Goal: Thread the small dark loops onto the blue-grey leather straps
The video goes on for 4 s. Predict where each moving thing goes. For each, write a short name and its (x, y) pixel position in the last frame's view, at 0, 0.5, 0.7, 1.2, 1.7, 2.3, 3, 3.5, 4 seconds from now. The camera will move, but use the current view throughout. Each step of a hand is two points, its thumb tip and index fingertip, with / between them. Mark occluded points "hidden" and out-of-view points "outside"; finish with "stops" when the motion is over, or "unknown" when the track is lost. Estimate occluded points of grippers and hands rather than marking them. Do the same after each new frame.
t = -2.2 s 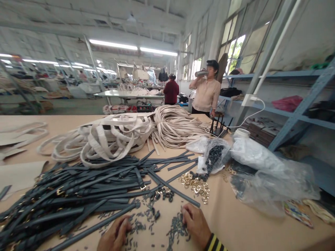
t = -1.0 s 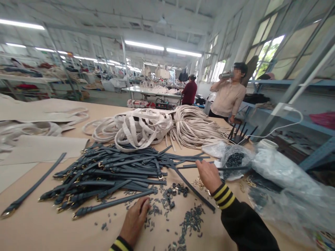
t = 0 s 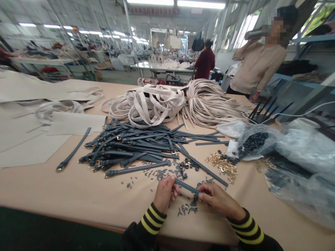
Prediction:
blue-grey leather strap: (199, 194) (220, 176) (222, 181) (219, 191) (195, 201) (203, 199) (201, 194) (217, 197) (217, 196)
left hand: (176, 175)/(176, 184) (197, 195)/(203, 204) (198, 197)/(197, 201) (190, 187)/(188, 193) (192, 185)/(191, 192) (182, 181)/(186, 184) (186, 180)/(184, 186) (183, 183)/(181, 182) (183, 182)/(180, 182)
right hand: (200, 197)/(200, 201) (220, 168)/(221, 166) (225, 172)/(226, 170) (212, 193)/(210, 189) (194, 195)/(192, 198) (195, 190)/(193, 193) (194, 189)/(192, 193) (201, 194)/(197, 186) (199, 192)/(195, 186)

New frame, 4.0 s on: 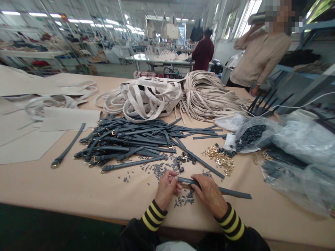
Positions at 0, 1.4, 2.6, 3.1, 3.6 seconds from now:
blue-grey leather strap: (212, 188) (208, 187) (228, 198) (199, 184) (204, 178)
left hand: (179, 175)/(177, 176) (179, 168)/(176, 175) (191, 179)/(190, 184) (178, 171)/(182, 166) (176, 167)/(179, 165)
right hand: (195, 185)/(191, 179) (208, 188)/(203, 188) (199, 185)/(199, 192) (196, 182)/(194, 182) (198, 173)/(199, 180)

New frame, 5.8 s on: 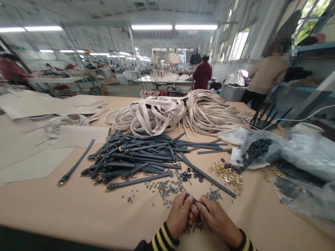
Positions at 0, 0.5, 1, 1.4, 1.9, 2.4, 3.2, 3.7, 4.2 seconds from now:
blue-grey leather strap: (200, 207) (225, 176) (224, 176) (223, 175) (204, 187) (208, 202) (214, 211) (228, 224) (225, 225)
gold metal buckle: hidden hidden hidden hidden hidden hidden (194, 193) (199, 206) (200, 210)
left hand: (195, 197)/(195, 207) (187, 175)/(189, 178) (187, 174)/(188, 173) (189, 170)/(188, 173) (197, 181)/(192, 186) (201, 198)/(197, 204) (195, 191)/(194, 191) (200, 201)/(196, 201) (201, 202)/(196, 203)
right hand: (197, 203)/(200, 213) (220, 168)/(219, 175) (221, 171)/(219, 175) (220, 170)/(218, 173) (196, 183)/(195, 184) (200, 200)/(201, 204) (204, 203)/(200, 207) (204, 207)/(202, 212) (202, 208)/(198, 209)

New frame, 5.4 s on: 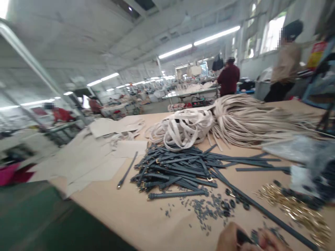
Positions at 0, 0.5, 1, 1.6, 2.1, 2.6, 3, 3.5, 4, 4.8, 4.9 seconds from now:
blue-grey leather strap: (249, 243) (252, 250) outside (264, 247) (281, 229) (278, 225) (268, 209) (268, 208) (264, 207) (263, 215) (267, 223)
gold metal buckle: hidden hidden hidden hidden (233, 213) (232, 211) (231, 209) hidden hidden (224, 206) (228, 208)
small dark loop: hidden hidden hidden hidden hidden hidden (252, 210) (249, 211) (250, 212) (251, 213) (255, 218)

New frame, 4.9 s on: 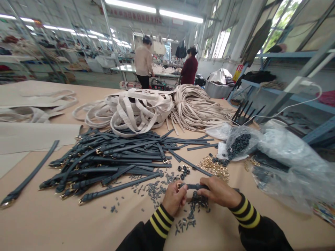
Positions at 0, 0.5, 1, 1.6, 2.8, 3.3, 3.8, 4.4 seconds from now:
blue-grey leather strap: (205, 188) (201, 193) (200, 198) (198, 199) hidden hidden hidden hidden
blue-grey leather strap: (198, 169) (198, 169) (198, 169) (198, 169) (194, 166) (197, 171) (189, 200) (197, 198)
gold metal buckle: (180, 185) (182, 185) (185, 190) (184, 190) hidden hidden hidden hidden
small dark loop: (198, 187) (192, 189) (193, 195) (192, 196) hidden hidden hidden hidden
left hand: (188, 185)/(186, 192) (188, 185)/(188, 186) (192, 193)/(190, 194) (191, 191)/(189, 192) (101, 137)/(98, 141) (182, 178)/(185, 180) (174, 180)/(179, 185) (177, 180)/(182, 185)
right hand: (198, 191)/(202, 192) (195, 190)/(200, 197) (195, 196)/(201, 205) (192, 196)/(200, 207) (204, 170)/(205, 174) (204, 175)/(205, 178) (203, 207)/(206, 213) (192, 200)/(193, 201)

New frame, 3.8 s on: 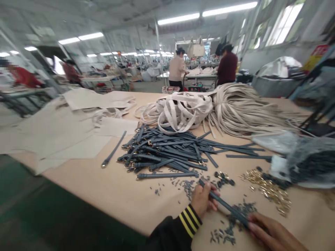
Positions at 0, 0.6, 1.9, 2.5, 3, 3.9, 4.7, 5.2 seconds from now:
blue-grey leather strap: (230, 208) (240, 211) (240, 213) (240, 213) (237, 215) (241, 214) (259, 215) (250, 212)
small dark loop: hidden hidden hidden hidden hidden hidden (214, 180) (230, 197)
left hand: (211, 181)/(216, 189) (215, 183)/(219, 190) (218, 186)/(215, 195) (219, 187)/(216, 194) (224, 194)/(221, 193) (233, 209)/(234, 212) (211, 189)/(214, 191) (229, 200)/(228, 202)
right hand: (246, 225)/(250, 234) (232, 210)/(233, 212) (232, 201)/(233, 217) (232, 201)/(233, 217) (228, 205)/(228, 209) (237, 208)/(238, 212) (245, 202)/(244, 212) (232, 198)/(231, 203)

